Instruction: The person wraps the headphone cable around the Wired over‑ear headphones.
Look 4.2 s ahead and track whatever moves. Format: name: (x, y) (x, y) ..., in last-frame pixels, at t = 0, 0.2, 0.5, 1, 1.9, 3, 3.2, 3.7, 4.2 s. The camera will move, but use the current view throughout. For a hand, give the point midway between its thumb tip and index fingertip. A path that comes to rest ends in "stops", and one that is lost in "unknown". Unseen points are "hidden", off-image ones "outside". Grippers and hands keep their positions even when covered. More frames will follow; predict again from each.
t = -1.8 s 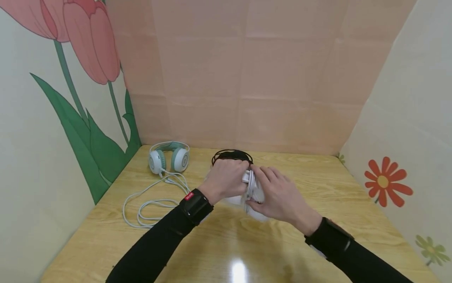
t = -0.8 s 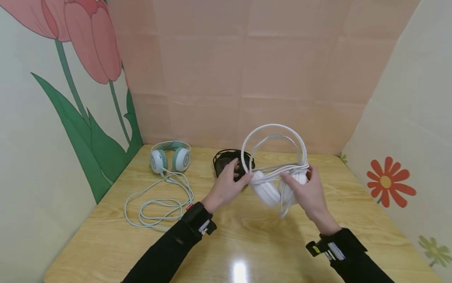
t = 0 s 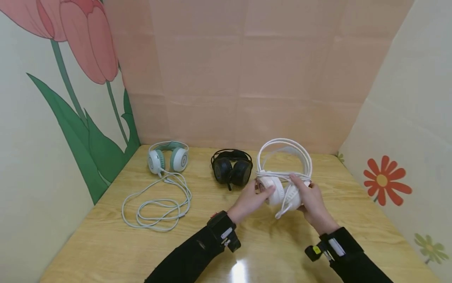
white over-ear headphones: (284, 178) (282, 185) (282, 190) (279, 192) (281, 188) (284, 182) stops
left hand: (281, 183) (285, 187) (285, 192) (281, 192) (283, 187) (286, 182) (285, 183) (288, 190) (270, 184)
right hand: (306, 178) (303, 185) (301, 191) (302, 192) (304, 190) (307, 183) stops

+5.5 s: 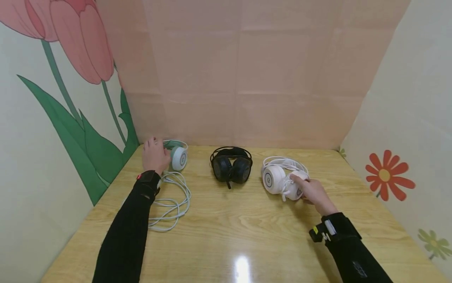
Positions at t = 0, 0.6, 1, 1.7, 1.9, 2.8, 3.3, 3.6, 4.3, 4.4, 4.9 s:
mint green wired headphones: (170, 157) (168, 157) (167, 158) (164, 164) (165, 164) (163, 166) (164, 164) (165, 163) (162, 161) (162, 161) hidden
left hand: (175, 145) (171, 157) (171, 159) (175, 170) (175, 171) (169, 183) (165, 177) (164, 170) (159, 155) (158, 155) unknown

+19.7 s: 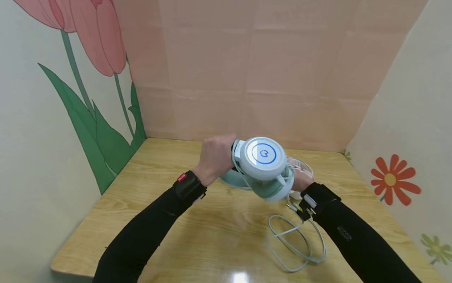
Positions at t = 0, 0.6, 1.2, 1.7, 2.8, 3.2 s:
mint green wired headphones: (258, 169) (250, 160) (251, 160) (244, 158) (227, 151) hidden
left hand: (244, 149) (241, 145) (242, 144) (235, 144) (218, 140) unknown
right hand: (284, 176) (274, 181) (270, 183) (271, 189) (285, 205) unknown

